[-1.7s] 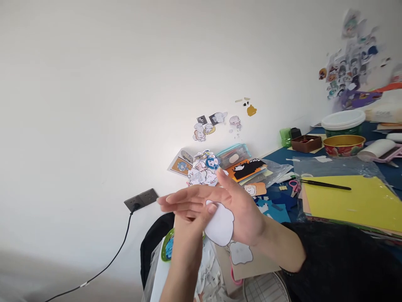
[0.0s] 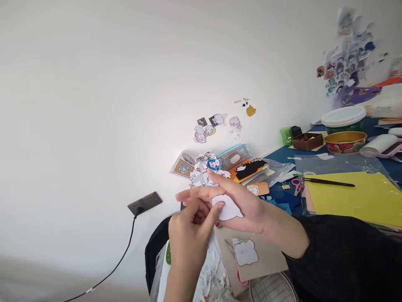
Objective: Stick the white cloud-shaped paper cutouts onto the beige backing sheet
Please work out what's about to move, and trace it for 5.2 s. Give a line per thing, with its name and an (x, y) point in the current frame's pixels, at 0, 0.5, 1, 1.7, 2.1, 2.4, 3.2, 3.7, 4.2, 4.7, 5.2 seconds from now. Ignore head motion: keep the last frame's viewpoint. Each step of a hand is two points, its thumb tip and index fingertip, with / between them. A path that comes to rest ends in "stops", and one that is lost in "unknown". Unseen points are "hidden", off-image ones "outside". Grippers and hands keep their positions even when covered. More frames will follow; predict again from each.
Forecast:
small white cloud-shaped paper cutout: (227, 208) (240, 194) (227, 199) (218, 193) (237, 194) (253, 192) (259, 229) (258, 245) (255, 243) stops
larger white wavy-edged paper cutout: (246, 253) (246, 253) (246, 253) (246, 253) (246, 253) (246, 253) (239, 245) (240, 259) (239, 257) stops
beige backing sheet: (258, 254) (258, 254) (258, 254) (258, 254) (258, 254) (258, 254) (264, 282) (259, 285) (256, 283) stops
left hand: (219, 204)/(209, 223) (262, 230)/(238, 184) (219, 206)/(216, 187) (214, 195)/(209, 196) (232, 205)/(230, 199) (236, 232)/(226, 218) (237, 238)/(236, 238) (248, 243)/(243, 237) stops
right hand: (208, 170)/(179, 199) (226, 154)/(194, 167) (223, 159)/(189, 174) (243, 136)/(223, 150) (240, 194)/(239, 193) (255, 189)/(253, 194) (254, 222)/(265, 229) (255, 236)/(269, 242) (253, 236)/(264, 242) (252, 234)/(263, 239) (251, 235)/(262, 238)

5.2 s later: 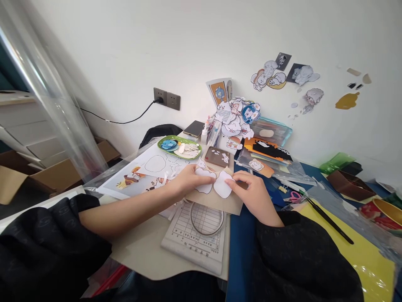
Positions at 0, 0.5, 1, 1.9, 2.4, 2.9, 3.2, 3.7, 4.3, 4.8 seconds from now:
small white cloud-shaped paper cutout: (223, 185) (223, 185) (223, 185) (227, 181) (227, 181) (227, 180) (227, 180) (224, 189) (225, 192) (226, 192)
beige backing sheet: (217, 194) (217, 194) (217, 194) (219, 191) (219, 191) (219, 192) (219, 192) (217, 181) (219, 179) (221, 176)
left hand: (219, 179)/(215, 175) (220, 180)/(216, 175) (220, 180)/(215, 175) (222, 177)/(220, 176) (221, 173)/(220, 173) (221, 181)/(219, 175) (221, 182)/(219, 176) (220, 171)/(219, 173) (222, 172)/(223, 174) (223, 180)/(222, 175)
right hand: (227, 180)/(232, 189) (227, 180)/(232, 190) (227, 179)/(231, 190) (234, 175)/(235, 185) (232, 176)/(233, 185) (232, 175)/(233, 185) (231, 176)/(233, 185) (226, 183)/(229, 187) stops

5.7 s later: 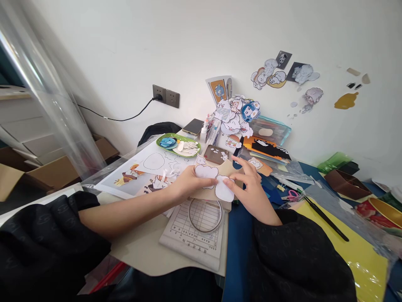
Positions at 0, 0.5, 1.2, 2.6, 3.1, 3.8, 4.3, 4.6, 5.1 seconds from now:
small white cloud-shaped paper cutout: (224, 189) (223, 188) (234, 178) (232, 182) (232, 184) (232, 181) (233, 184) (226, 187) (221, 192)
larger white wavy-edged paper cutout: (206, 174) (205, 175) (203, 170) (208, 184) (209, 188) (208, 188) (210, 194) (203, 198) (198, 205)
beige backing sheet: (220, 173) (220, 172) (219, 174) (221, 190) (222, 194) (222, 194) (225, 201) (219, 203) (214, 210)
left hand: (220, 181)/(219, 175) (220, 179)/(219, 173) (216, 165)/(216, 167) (220, 180)/(222, 171) (221, 185)/(224, 176) (221, 184)/(223, 175) (218, 182)/(227, 181) (219, 180)/(221, 189) (220, 191)/(204, 193)
right hand: (224, 179)/(227, 187) (223, 178)/(226, 188) (235, 173)/(238, 179) (236, 174)/(236, 181) (233, 176)/(236, 185) (233, 175)/(236, 183) (234, 177)/(238, 185) (226, 181)/(234, 189) (223, 184)/(230, 193)

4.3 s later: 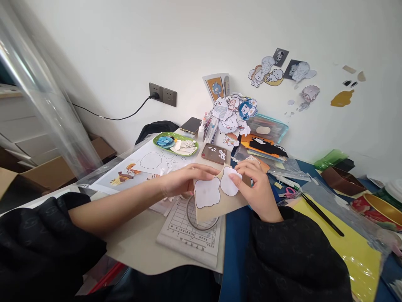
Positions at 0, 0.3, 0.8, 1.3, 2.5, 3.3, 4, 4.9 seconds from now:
small white cloud-shaped paper cutout: (230, 181) (223, 184) (218, 190) (220, 189) (221, 190) (220, 186) (222, 178) (219, 185)
larger white wavy-edged paper cutout: (207, 192) (201, 196) (197, 204) (200, 204) (199, 205) (200, 202) (220, 204) (219, 211)
beige backing sheet: (222, 199) (216, 201) (211, 208) (214, 208) (215, 209) (214, 203) (222, 190) (222, 196)
left hand: (215, 179)/(224, 178) (216, 177)/(217, 186) (217, 188)/(201, 191) (219, 186)/(208, 193) (218, 184)/(205, 192) (218, 176)/(202, 187) (220, 184)/(224, 161) (216, 193)/(225, 170)
right hand: (231, 175)/(235, 183) (223, 178)/(231, 187) (220, 182)/(227, 190) (222, 180)/(228, 189) (222, 182)/(230, 191) (229, 174)/(234, 185) (227, 173)/(228, 185) (221, 180)/(226, 189)

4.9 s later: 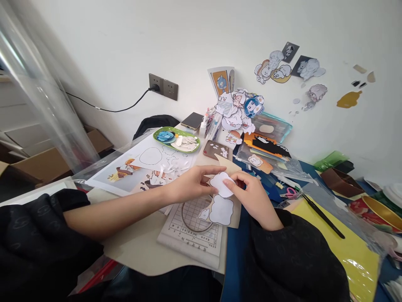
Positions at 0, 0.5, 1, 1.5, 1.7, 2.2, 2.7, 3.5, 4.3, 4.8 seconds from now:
left hand: (220, 193)/(229, 169) (214, 207)/(221, 201) (215, 212)/(220, 190) (216, 210)/(218, 192) (214, 209)/(217, 192) stops

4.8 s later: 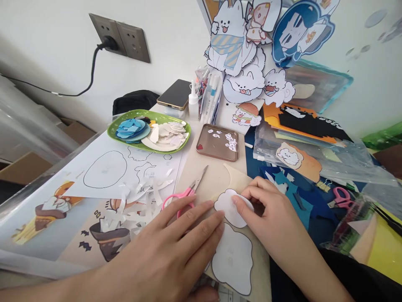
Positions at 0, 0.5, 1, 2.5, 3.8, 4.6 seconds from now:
left hand: (216, 282)/(227, 231) (216, 288)/(228, 232) (222, 286)/(226, 232) (228, 288)/(233, 229) (223, 291)/(234, 231) (231, 293)/(231, 229)

